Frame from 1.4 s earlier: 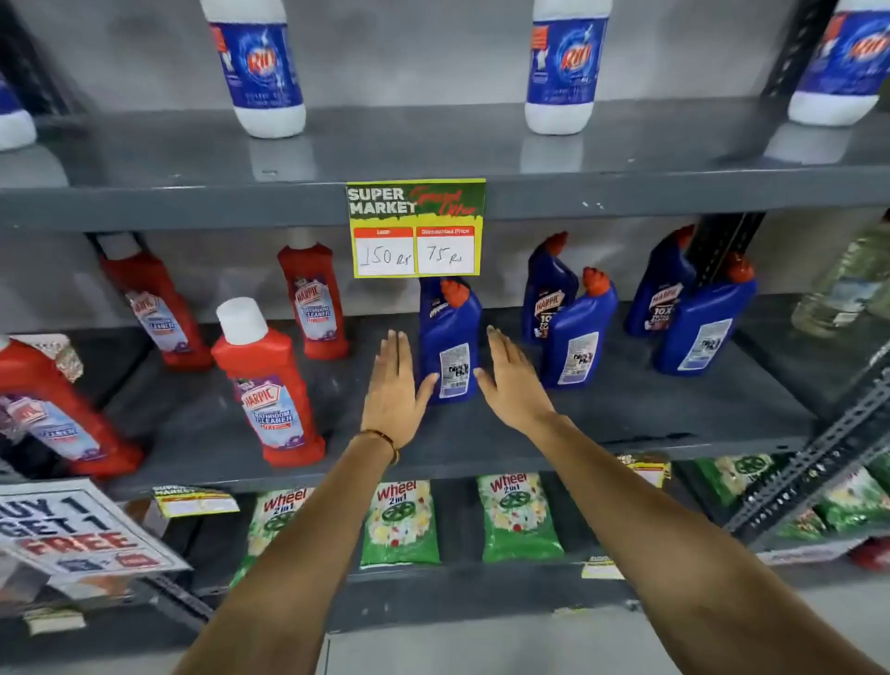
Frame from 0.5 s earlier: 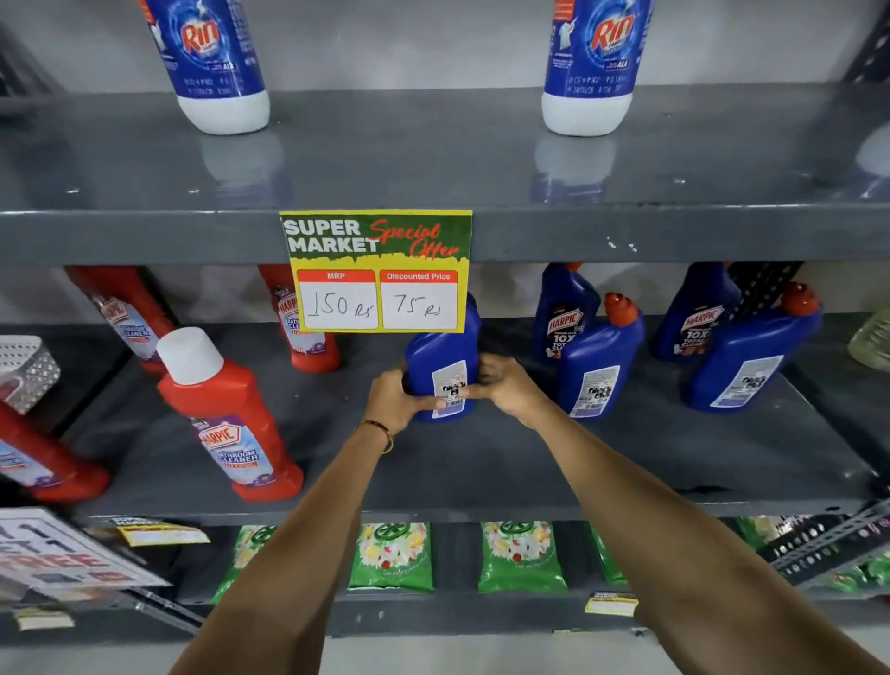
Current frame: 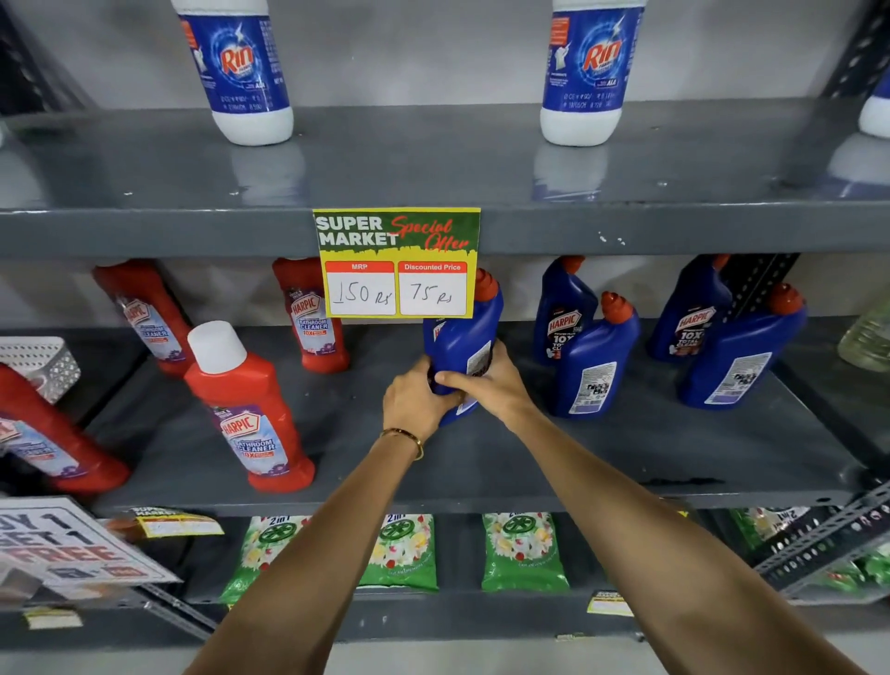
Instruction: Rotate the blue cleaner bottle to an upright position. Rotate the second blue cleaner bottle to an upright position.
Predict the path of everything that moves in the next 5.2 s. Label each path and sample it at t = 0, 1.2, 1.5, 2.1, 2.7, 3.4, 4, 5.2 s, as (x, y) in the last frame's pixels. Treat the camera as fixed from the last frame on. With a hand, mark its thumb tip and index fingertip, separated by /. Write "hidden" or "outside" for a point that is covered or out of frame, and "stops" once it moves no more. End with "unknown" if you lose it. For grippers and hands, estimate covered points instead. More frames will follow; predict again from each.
blue Harpic bottle with red cap: (463, 349) (447, 374) stops
blue Harpic bottle with red cap: (594, 362) (594, 362) (594, 362) (594, 362) (594, 362) (590, 344) (629, 348) (588, 371)
left hand: (464, 394)/(440, 376) (459, 416)/(440, 395) (454, 421)/(433, 398) (469, 439)/(452, 440) (585, 413)/(543, 378) (600, 393)/(570, 375) (595, 399)/(595, 392) (585, 426)/(554, 407)
right hand: (434, 379)/(466, 341) (468, 387)/(468, 353) (478, 397)/(471, 363) (519, 420)/(533, 396) (610, 402)/(635, 374) (610, 372)/(608, 343) (627, 371)/(611, 348) (633, 391)/(628, 372)

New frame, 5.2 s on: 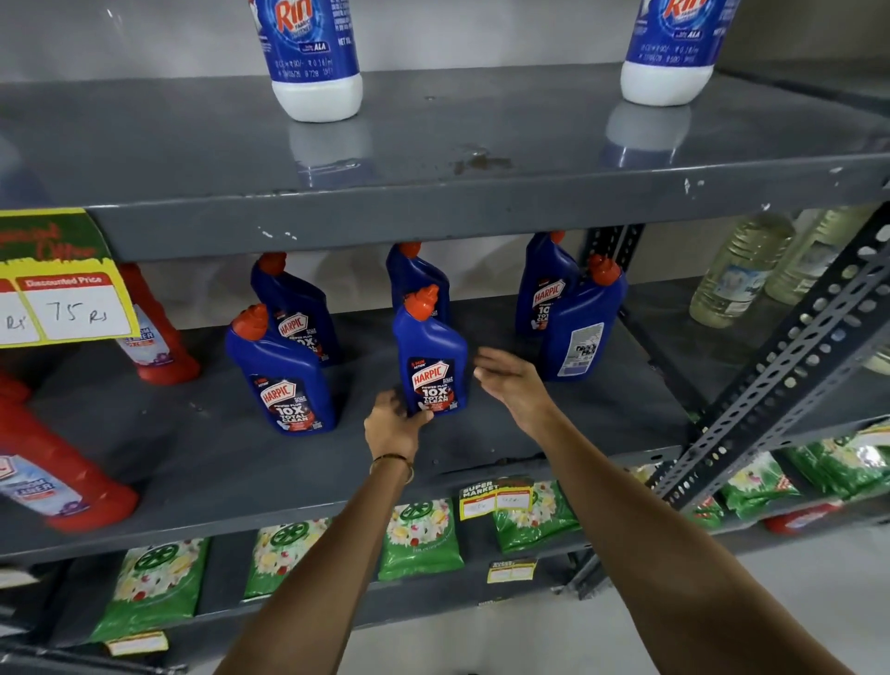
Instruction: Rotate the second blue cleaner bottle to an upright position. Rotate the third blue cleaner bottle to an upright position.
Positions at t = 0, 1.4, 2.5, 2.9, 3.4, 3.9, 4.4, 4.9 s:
blue Harpic bottle with red cap: (581, 324) (578, 317) (589, 318) (581, 328) (574, 329) (574, 331) (592, 360) (608, 382)
left hand: (432, 414)/(405, 397) (581, 354)/(553, 331) (584, 353)/(574, 342) (580, 370)/(553, 356) (573, 375)/(552, 365) (569, 376)/(548, 367) (582, 408)/(562, 397) (595, 434)/(569, 417)
right hand: (474, 373)/(476, 353) (580, 343)/(579, 327) (612, 320)/(597, 309) (608, 339)/(594, 314) (586, 383)/(581, 356) (582, 380)/(580, 363) (599, 411)/(599, 392) (616, 434)/(618, 419)

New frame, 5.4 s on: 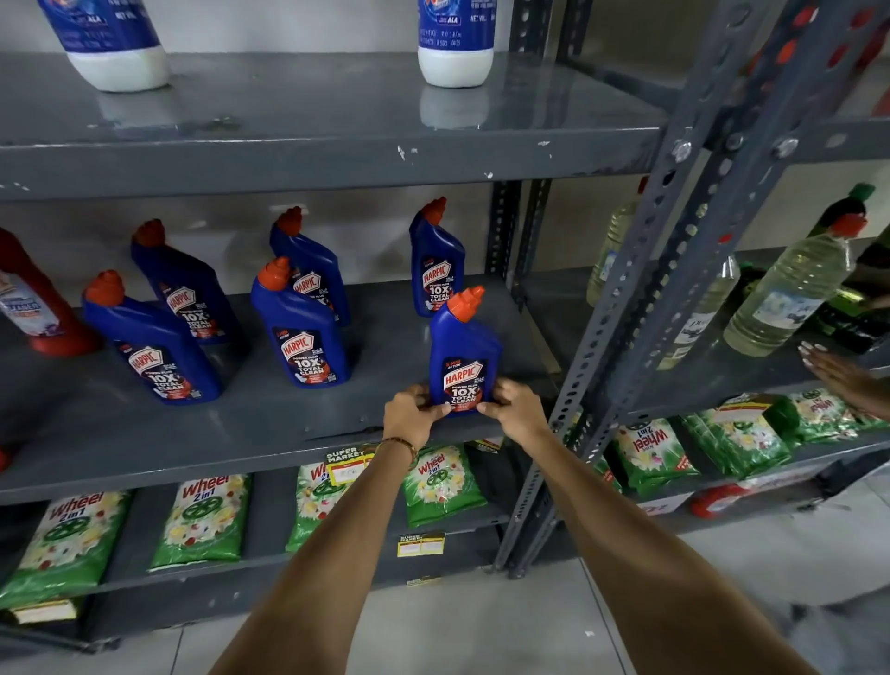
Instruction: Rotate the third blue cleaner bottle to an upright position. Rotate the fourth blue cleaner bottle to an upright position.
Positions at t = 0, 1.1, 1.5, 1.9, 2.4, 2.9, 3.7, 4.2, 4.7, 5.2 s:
blue Harpic bottle with red cap: (152, 347) (152, 347) (152, 347) (152, 347) (152, 347) (152, 347) (152, 347) (155, 348) (147, 358) (128, 388)
blue Harpic bottle with red cap: (300, 330) (300, 330) (305, 329) (301, 338) (294, 373) stops
left hand: (451, 408)/(433, 392) (271, 398)/(248, 378) (297, 381)/(282, 361) (295, 386)/(289, 375) (287, 423)/(282, 407) (278, 427)/(272, 408) (117, 441)/(113, 422) (143, 397)/(138, 379) (139, 406)/(142, 392) (120, 439)/(122, 423)
right hand: (477, 411)/(485, 389) (339, 399)/(374, 382) (329, 377)/(344, 356) (334, 379)/(340, 365) (334, 415)/(337, 407) (334, 426)/(334, 410) (202, 434)/(230, 416) (195, 395)/(229, 366) (186, 403)/(205, 382) (171, 434)/(190, 413)

